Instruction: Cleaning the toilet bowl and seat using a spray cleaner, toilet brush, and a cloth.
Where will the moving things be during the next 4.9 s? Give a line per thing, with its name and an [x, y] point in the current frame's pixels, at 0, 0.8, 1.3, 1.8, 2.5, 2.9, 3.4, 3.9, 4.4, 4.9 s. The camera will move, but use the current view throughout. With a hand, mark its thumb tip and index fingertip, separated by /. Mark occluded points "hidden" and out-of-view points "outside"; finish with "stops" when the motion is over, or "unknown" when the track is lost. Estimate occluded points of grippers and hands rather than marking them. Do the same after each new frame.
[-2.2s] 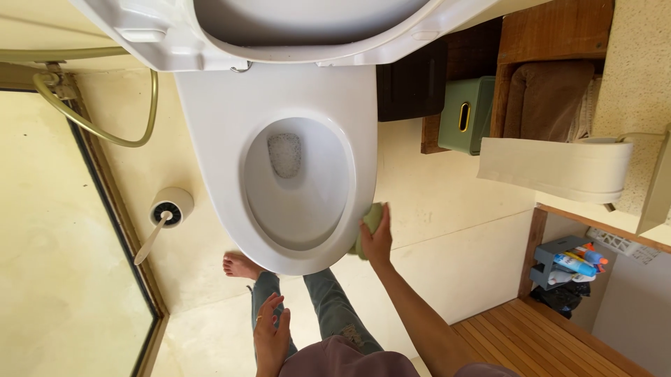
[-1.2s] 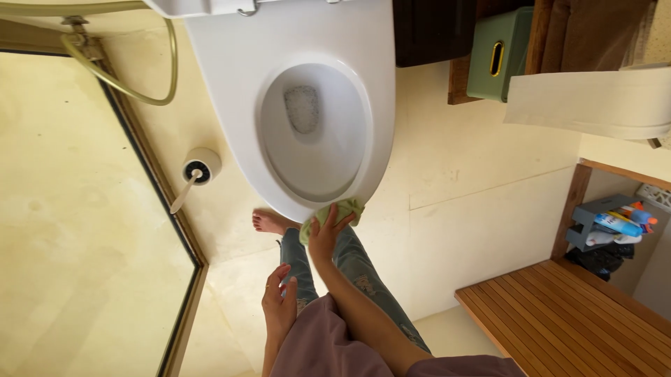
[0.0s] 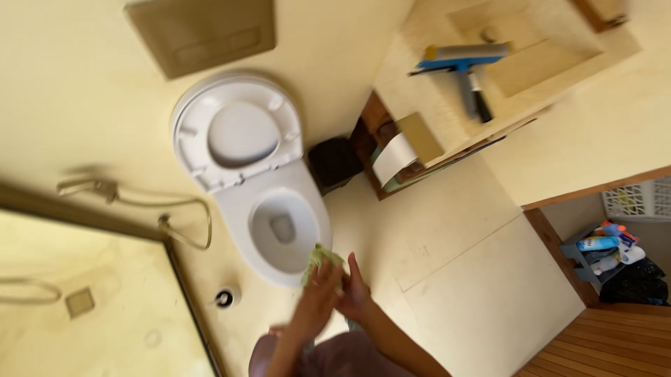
green cleaning cloth: [320, 262] hidden hidden hidden [415, 247] [386, 267] [360, 312] [344, 283] [329, 250] [244, 128]
clear spray bottle of blue cleaner: hidden outside outside outside [264, 170] [223, 213] [192, 262] [217, 262] [236, 233] [169, 225]
left hand: [333, 290]/[330, 267] [331, 176]/[318, 156] outside outside [236, 137]/[236, 136] [186, 166]/[192, 174] [165, 222]/[174, 230] [197, 231]/[204, 239] [232, 212]/[233, 213] [161, 217]/[167, 213]

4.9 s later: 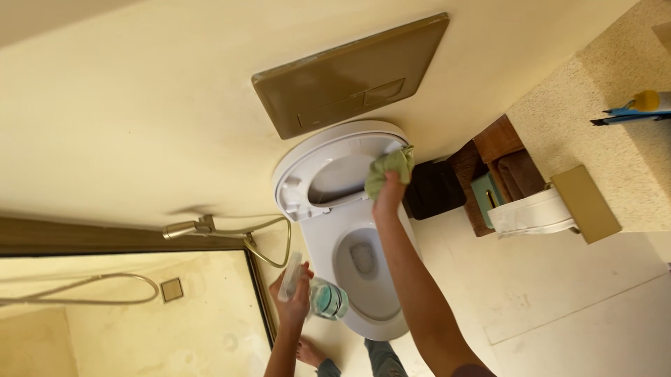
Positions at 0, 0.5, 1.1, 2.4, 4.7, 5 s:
green cleaning cloth: [389, 169] [312, 179] [383, 164] [375, 190] [316, 236] [368, 228]
clear spray bottle of blue cleaner: [321, 296] [287, 339] [315, 350] [327, 373] hidden outside
left hand: [304, 276]/[309, 270] [272, 322]/[273, 307] [289, 346]/[293, 336] [317, 350]/[323, 341] unknown
right hand: [386, 177]/[393, 163] [326, 185]/[323, 169] [366, 183]/[380, 162] [358, 210]/[381, 190] [314, 242]/[337, 228] [356, 235]/[381, 221]

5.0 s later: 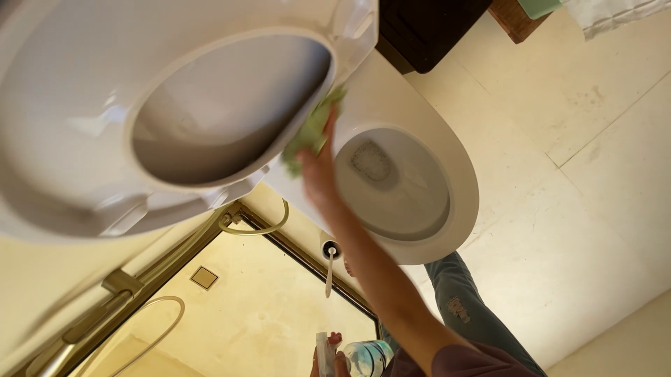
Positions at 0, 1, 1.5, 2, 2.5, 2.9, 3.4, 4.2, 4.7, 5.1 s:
green cleaning cloth: [310, 133] [269, 163] [213, 186] [210, 173] [274, 155] [170, 131] [282, 123] [310, 117] [307, 126] [295, 136]
clear spray bottle of blue cleaner: [359, 357] [375, 359] [368, 357] [361, 354] [354, 352] [340, 338] [362, 325] [375, 316] [367, 315] [361, 319]
left hand: [336, 366]/[331, 349] [354, 350]/[352, 337] unknown
right hand: [296, 156]/[327, 110] [262, 177]/[284, 125] [225, 203]/[192, 195] [230, 190]/[195, 182] [296, 168]/[260, 159] [188, 148]/[147, 121] [278, 141]/[259, 141] [327, 119]/[300, 95] [330, 123]/[302, 100] [299, 157]/[280, 133]

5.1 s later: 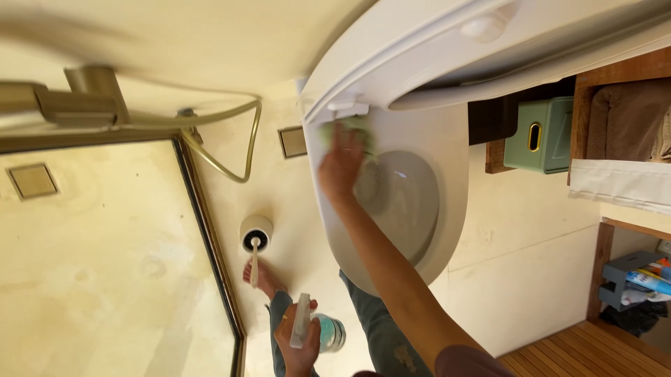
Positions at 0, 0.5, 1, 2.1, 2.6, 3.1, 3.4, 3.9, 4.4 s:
green cleaning cloth: [347, 132] [305, 135] [311, 254] [438, 166] [436, 154] [429, 117] [443, 138] [430, 179] [353, 286]
clear spray bottle of blue cleaner: [323, 332] [318, 332] [325, 333] [354, 333] [366, 322] [368, 324] [369, 329] [356, 366] outside
left hand: [313, 319]/[311, 302] [307, 320]/[305, 304] [314, 320]/[313, 305] [342, 316]/[342, 300] [356, 305]/[357, 290] [358, 313]/[357, 294] [358, 319]/[357, 301] [345, 351]/[344, 331] outside/[321, 358]
right hand: [333, 150]/[339, 120] [303, 160]/[312, 127] [321, 269]/[311, 264] [428, 201]/[436, 183] [419, 187]/[447, 164] [404, 125]/[416, 107] [405, 149]/[406, 126] [404, 207]/[423, 179] [342, 276]/[368, 287]

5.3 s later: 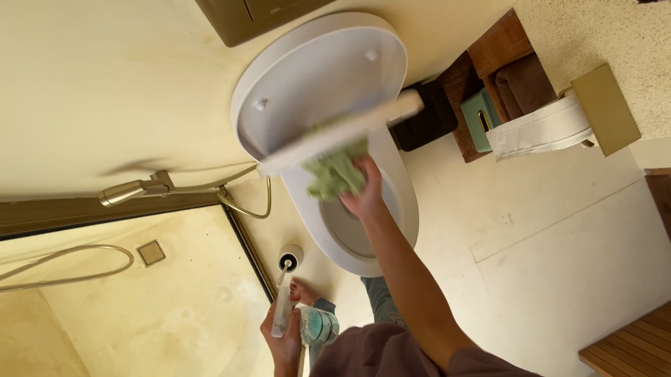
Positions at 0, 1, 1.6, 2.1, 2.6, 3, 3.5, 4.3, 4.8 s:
green cleaning cloth: [335, 171] [412, 263] [438, 218] [364, 120] [376, 123] [408, 237] [430, 169] [300, 202] [348, 129]
clear spray bottle of blue cleaner: [311, 324] [327, 292] [345, 282] [335, 299] [328, 313] [343, 312] [351, 306] [324, 324] [321, 298]
white toilet seat: [341, 134] [364, 194] stops
left hand: [294, 311]/[293, 295] [315, 263]/[316, 261] [343, 258]/[342, 256] unknown
right hand: [363, 160]/[345, 154] [408, 278]/[413, 256] [428, 235]/[444, 215] [337, 148]/[351, 128] [359, 164]/[365, 139] [427, 220]/[439, 217] [437, 177]/[450, 162] [294, 220]/[284, 205] [329, 145]/[343, 127]

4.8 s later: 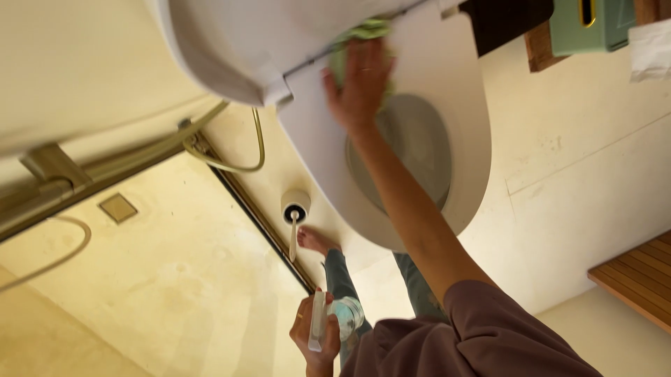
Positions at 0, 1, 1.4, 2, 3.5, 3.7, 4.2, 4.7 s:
green cleaning cloth: [358, 47] [388, 221] [459, 191] [455, 109] [394, 220] [458, 212] [472, 206] [361, 198]
clear spray bottle of blue cleaner: [340, 315] [366, 340] [385, 328] [423, 301] [375, 310] [386, 310] [377, 308] [359, 315]
left hand: [331, 314]/[326, 296] [357, 338]/[352, 317] [382, 322]/[377, 302] [431, 286]/[427, 274] [376, 291]/[372, 288] [389, 291]/[386, 286] [380, 286]/[377, 281] [355, 290]/[353, 282]
right hand: [327, 77]/[349, 43] [381, 236]/[391, 215] [450, 213]/[437, 199] [467, 138]/[473, 114] [394, 232]/[397, 209] [444, 244]/[432, 228] [460, 243]/[447, 227] [338, 220]/[343, 192]

